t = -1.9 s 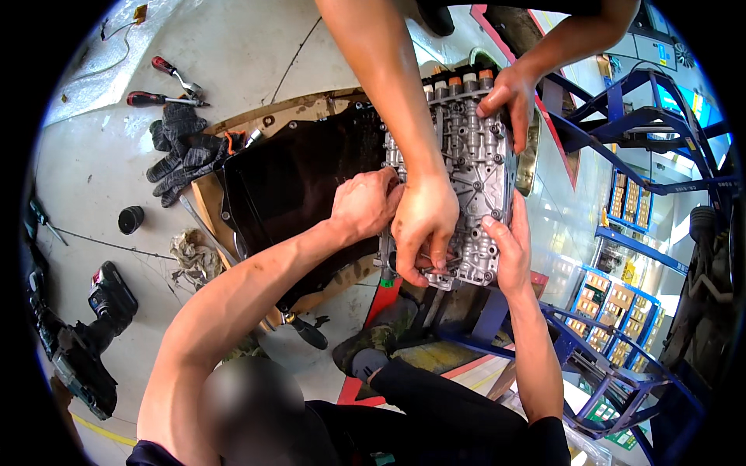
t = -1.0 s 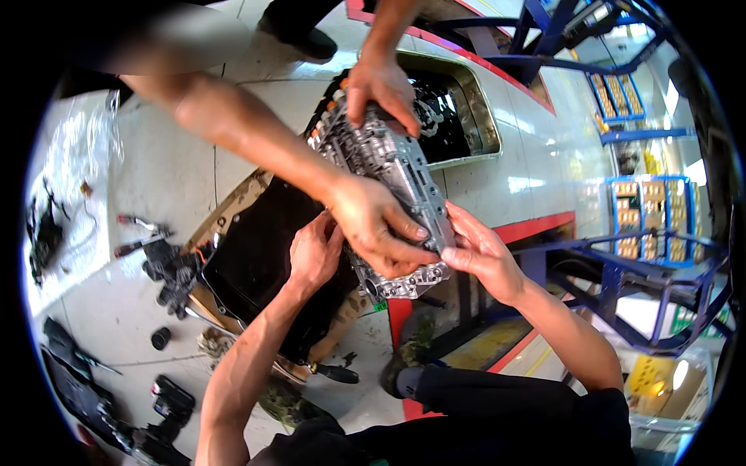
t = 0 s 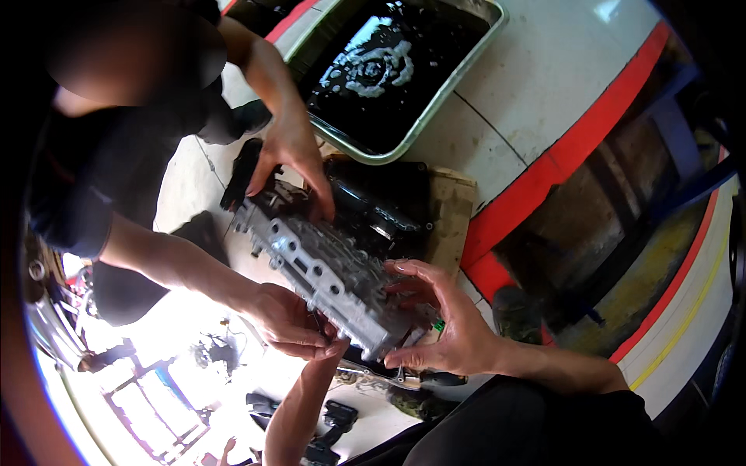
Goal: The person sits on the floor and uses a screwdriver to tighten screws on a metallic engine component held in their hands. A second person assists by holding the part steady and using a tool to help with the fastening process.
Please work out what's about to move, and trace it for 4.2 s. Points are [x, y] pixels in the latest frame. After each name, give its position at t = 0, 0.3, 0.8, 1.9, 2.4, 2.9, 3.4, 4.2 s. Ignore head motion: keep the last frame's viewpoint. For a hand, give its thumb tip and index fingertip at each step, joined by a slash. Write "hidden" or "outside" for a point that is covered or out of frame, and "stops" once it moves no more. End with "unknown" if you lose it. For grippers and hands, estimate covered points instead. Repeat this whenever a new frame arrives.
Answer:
silver metal transmission valve body: [326, 268] [320, 283] [341, 242] [358, 234] [355, 245] [361, 231] stops
left hand: [347, 288]/[350, 280] [355, 303]/[358, 296] [366, 274]/[368, 266] [384, 253]/[386, 247] [382, 260]/[388, 255] [381, 256]/[382, 243] [383, 255]/[386, 247] [393, 259]/[391, 249]
right hand: [390, 366]/[396, 265] [397, 362]/[394, 280] [386, 372]/[382, 266] [351, 260]/[353, 219] [355, 252]/[360, 210] [358, 248]/[364, 201] [357, 251]/[361, 207] [358, 250]/[364, 201]

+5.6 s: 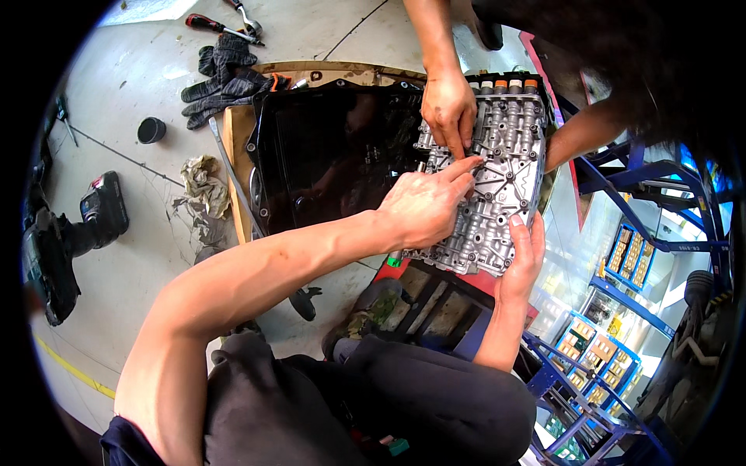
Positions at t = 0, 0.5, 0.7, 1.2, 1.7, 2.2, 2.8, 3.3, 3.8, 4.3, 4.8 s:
left hand: [449, 199]/[461, 189] [441, 183]/[442, 172] [450, 187]/[453, 172] [435, 198]/[445, 183] [438, 199]/[446, 182] [440, 211]/[461, 185] [435, 208]/[459, 185] [426, 203]/[443, 189] [422, 205]/[439, 188] [407, 198]/[417, 180] [414, 195]/[411, 183]

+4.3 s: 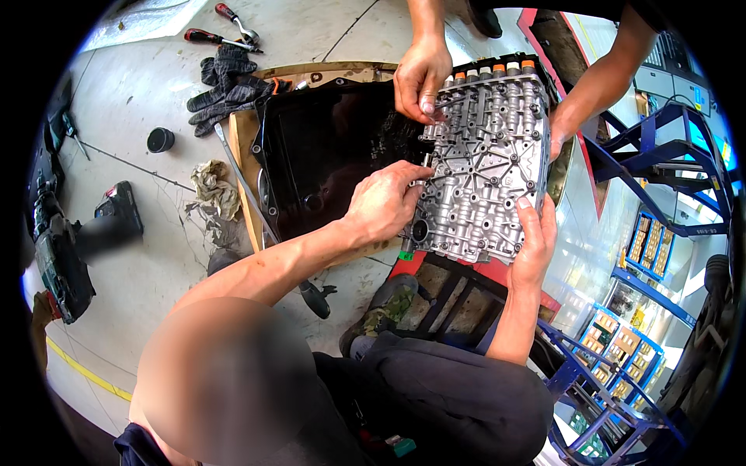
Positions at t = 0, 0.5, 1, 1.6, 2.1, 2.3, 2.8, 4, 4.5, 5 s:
right hand: [525, 199]/[525, 180] [526, 204]/[527, 185] [527, 204]/[528, 187] [526, 204]/[526, 185] [526, 203]/[526, 185] [527, 204]/[527, 186] [525, 204]/[526, 185] [523, 206]/[526, 186] [522, 213]/[526, 193] [531, 216]/[536, 196]

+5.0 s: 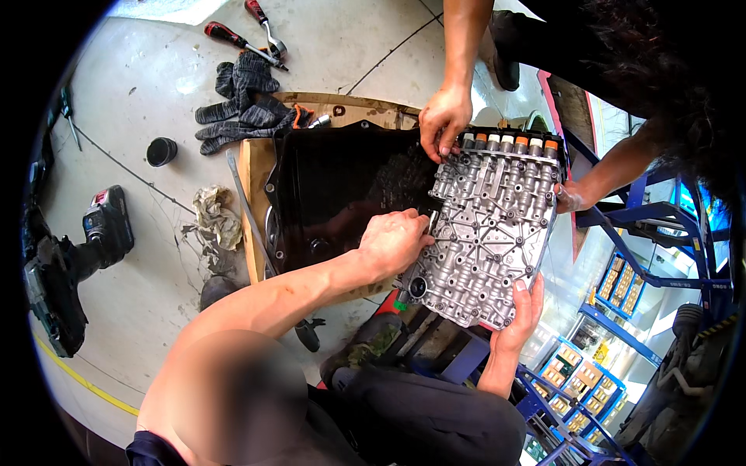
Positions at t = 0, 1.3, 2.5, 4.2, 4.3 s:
silver metal transmission valve body: [486, 227] [487, 229] [486, 230] [420, 195] [420, 200]
left hand: [429, 242]/[418, 233] [429, 240]/[416, 232] [425, 223]/[448, 195] [390, 175]/[400, 158] [389, 175]/[398, 159]
right hand: [520, 284]/[526, 263] [520, 282]/[526, 261] [520, 281]/[524, 261] [444, 229]/[439, 214] [447, 229]/[440, 212]

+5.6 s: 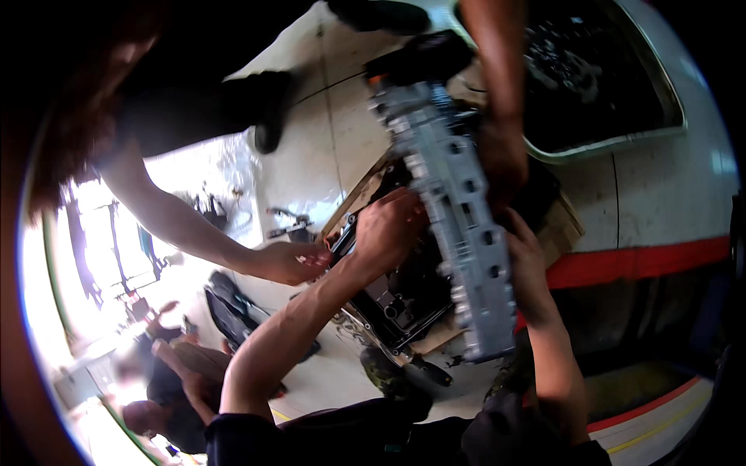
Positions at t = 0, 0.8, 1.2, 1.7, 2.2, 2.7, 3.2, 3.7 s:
silver metal transmission valve body: [449, 204] [474, 207] [470, 208] [474, 209] [477, 213] stops
left hand: [422, 221]/[421, 212] [451, 207]/[450, 191] [454, 206]/[455, 193] [453, 197]/[452, 185] [464, 224]/[458, 209] [466, 222]/[464, 212] [470, 223]/[466, 209] [470, 224]/[461, 207]
right hand: [497, 227]/[491, 205] [475, 257]/[505, 180] [469, 254]/[493, 184] [476, 244]/[502, 176] [492, 238]/[509, 162] [486, 240]/[507, 169] [494, 239]/[512, 167] [489, 235]/[511, 165]

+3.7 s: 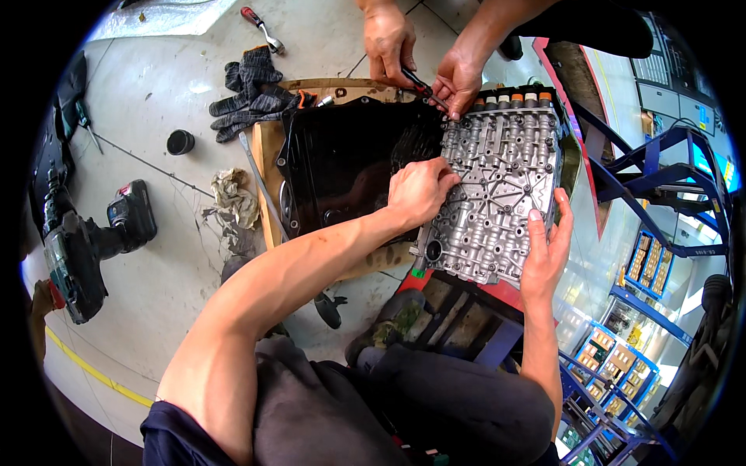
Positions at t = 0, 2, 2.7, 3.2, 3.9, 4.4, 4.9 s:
left hand: [455, 187]/[450, 171] [454, 186]/[457, 172] [445, 182]/[451, 176] [457, 188]/[458, 185] [454, 184]/[451, 178] stops

